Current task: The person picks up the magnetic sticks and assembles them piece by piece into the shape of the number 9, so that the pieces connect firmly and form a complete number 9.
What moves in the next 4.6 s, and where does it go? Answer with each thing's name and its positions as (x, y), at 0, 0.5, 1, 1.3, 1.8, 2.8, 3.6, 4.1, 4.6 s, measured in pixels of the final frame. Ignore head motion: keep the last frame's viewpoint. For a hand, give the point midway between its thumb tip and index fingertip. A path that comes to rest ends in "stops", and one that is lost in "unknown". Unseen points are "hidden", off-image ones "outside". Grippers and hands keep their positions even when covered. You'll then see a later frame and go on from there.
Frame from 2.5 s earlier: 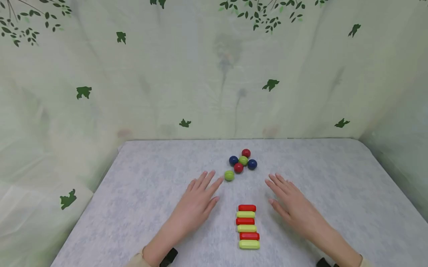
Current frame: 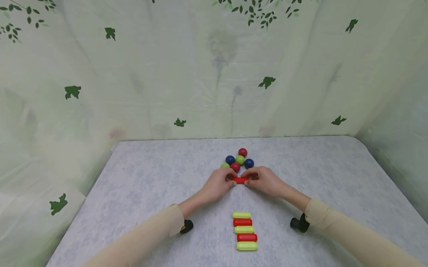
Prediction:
yellow-green magnetic stick: (241, 215) (241, 215) (241, 215) (241, 215) (241, 215) (241, 215) (241, 215) (242, 213) (227, 190)
blue magnetic ball: (249, 164) (249, 164) (253, 170) (253, 177) stops
green magnetic ball: (225, 166) (222, 164) (222, 164) (222, 164) (221, 165) (228, 177) stops
left hand: (231, 180) (230, 179) (230, 179) (230, 178) (222, 168) (226, 177) (234, 204) (238, 213) (222, 188)
right hand: (237, 181) (245, 164) (246, 171) (245, 178) stops

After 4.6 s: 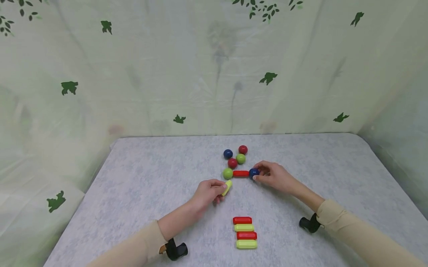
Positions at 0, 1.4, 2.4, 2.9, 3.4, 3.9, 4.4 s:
blue magnetic ball: (228, 154) (228, 154) (218, 156) (213, 180) (222, 199) stops
left hand: (221, 186) (213, 162) (213, 156) (207, 180) (216, 199) stops
right hand: (247, 174) (247, 174) (247, 174) (247, 174) (247, 173) (229, 183) (217, 187)

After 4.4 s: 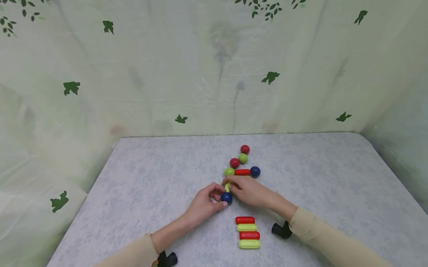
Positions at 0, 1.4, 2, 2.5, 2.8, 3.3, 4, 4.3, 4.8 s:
red magnetic stick: (245, 220) (243, 198) stops
yellow-green magnetic stick: (247, 228) (247, 228) (247, 228) (248, 226) (256, 213) (258, 183) stops
right hand: (219, 187) (237, 200) (244, 212) (239, 225) (247, 213) (252, 181) (256, 178) (258, 175) (254, 151)

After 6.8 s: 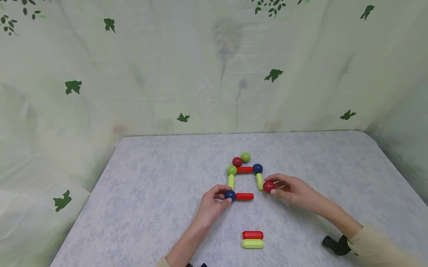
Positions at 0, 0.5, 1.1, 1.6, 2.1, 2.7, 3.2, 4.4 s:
red magnetic stick: (253, 235) (253, 235) (253, 235) (253, 235) (253, 235) (253, 235) (252, 235) (263, 210)
red magnetic ball: (269, 187) (260, 198) stops
right hand: (261, 187) (252, 199) (256, 181) (250, 181) (251, 181) (253, 194) (244, 230) (258, 207)

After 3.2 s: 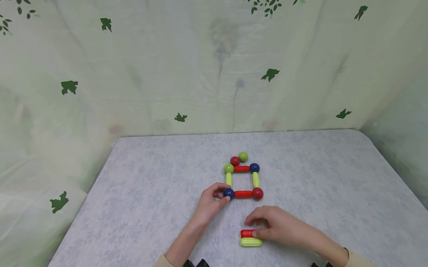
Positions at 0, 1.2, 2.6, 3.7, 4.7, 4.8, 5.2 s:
red magnetic stick: (250, 234) (261, 209) stops
green magnetic ball: (243, 156) (243, 156) (243, 157) (265, 174) (266, 224) stops
right hand: (242, 229) (256, 206) (239, 155) (257, 174) (256, 224) stops

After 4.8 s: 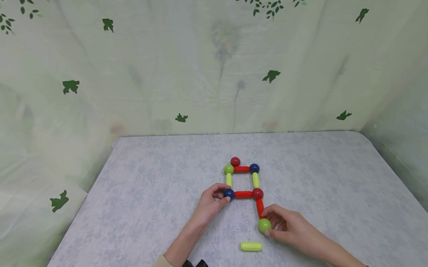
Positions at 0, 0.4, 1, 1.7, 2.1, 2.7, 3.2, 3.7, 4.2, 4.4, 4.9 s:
yellow-green magnetic stick: (251, 246) (251, 246) (251, 246) (251, 246) (249, 239) (248, 226) stops
left hand: (224, 193) (224, 193) (222, 194) (243, 241) (241, 240) (239, 227) (228, 214) (210, 173) (225, 157) (230, 158) (224, 155)

